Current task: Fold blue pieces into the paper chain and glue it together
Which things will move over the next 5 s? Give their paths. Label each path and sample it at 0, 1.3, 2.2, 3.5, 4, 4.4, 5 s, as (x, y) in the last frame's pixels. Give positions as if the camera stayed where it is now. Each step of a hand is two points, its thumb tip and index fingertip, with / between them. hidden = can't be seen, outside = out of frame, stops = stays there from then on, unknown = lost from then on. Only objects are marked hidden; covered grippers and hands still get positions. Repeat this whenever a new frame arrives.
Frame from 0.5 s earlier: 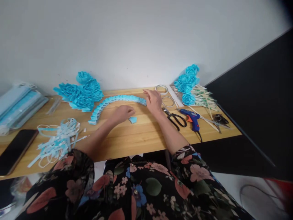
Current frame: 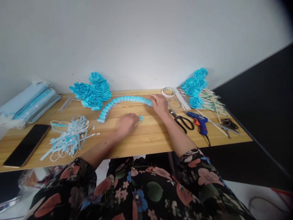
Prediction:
small folded blue piece: (140, 118) (145, 103) (139, 117) (136, 113) (138, 107) (138, 110) (136, 106)
left hand: (137, 120)/(138, 122) (133, 111)/(136, 111) (122, 112)/(121, 117) (132, 107)/(133, 109) (135, 108)/(134, 110) (135, 109)/(133, 112) (131, 104)/(130, 107)
right hand: (153, 99)/(148, 96) (147, 101)/(144, 100) (145, 105)/(142, 106) (139, 114)/(138, 115) (140, 106)/(140, 108) stops

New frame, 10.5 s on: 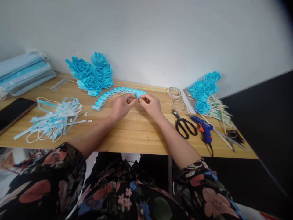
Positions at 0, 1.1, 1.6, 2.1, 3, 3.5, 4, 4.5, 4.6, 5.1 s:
left hand: (135, 99)/(135, 101) (134, 100)/(135, 102) (125, 91)/(125, 94) unknown
right hand: (140, 100)/(139, 102) (140, 101)/(138, 103) (143, 97)/(143, 101) (143, 98)/(143, 100) (139, 102)/(140, 104) (144, 95)/(141, 98) (142, 97)/(142, 101) (141, 98)/(142, 102) stops

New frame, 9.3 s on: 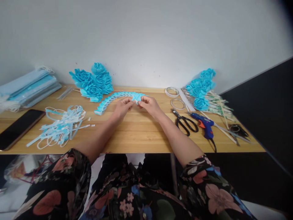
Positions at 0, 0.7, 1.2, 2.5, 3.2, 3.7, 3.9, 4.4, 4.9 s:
small folded blue piece: (136, 98) (136, 98) (138, 98) (138, 96) (145, 91) (153, 87) (158, 83) (161, 88) (159, 97)
left hand: (136, 101)/(131, 107) (131, 98)/(129, 102) (134, 102)/(134, 102) (129, 99)/(131, 100) (61, 113)/(66, 114) (67, 115)/(66, 112) (77, 107)/(78, 101) (146, 107)/(151, 103) (148, 106)/(149, 107)
right hand: (137, 103)/(142, 105) (138, 102)/(140, 105) (138, 102)/(139, 105) (140, 101)/(141, 103) (147, 95)/(147, 97) (152, 91)/(154, 92) (158, 88)/(159, 90) (162, 90)/(163, 93) (160, 99)/(162, 101)

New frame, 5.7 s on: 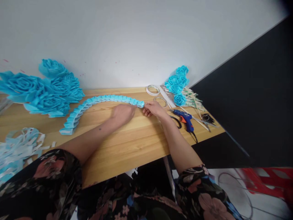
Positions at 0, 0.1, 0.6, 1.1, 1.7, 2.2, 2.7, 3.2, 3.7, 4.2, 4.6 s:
left hand: (132, 110)/(133, 111) (133, 110)/(133, 111) (131, 108)/(134, 105) (132, 109)/(136, 106) (132, 109)/(135, 109) (132, 109)/(135, 109) (132, 109)/(135, 109) (132, 109)/(135, 109) (133, 109)/(136, 110) (132, 111)/(137, 110) (132, 113)/(136, 113)
right hand: (143, 106)/(144, 109) (143, 106)/(144, 109) (144, 107)/(144, 111) (144, 107)/(143, 111) (149, 102)/(145, 102) (146, 104)/(139, 104) (147, 104)/(139, 104) (147, 104)/(139, 102) (147, 104)/(142, 101) (145, 104)/(140, 97) (143, 103)/(139, 97)

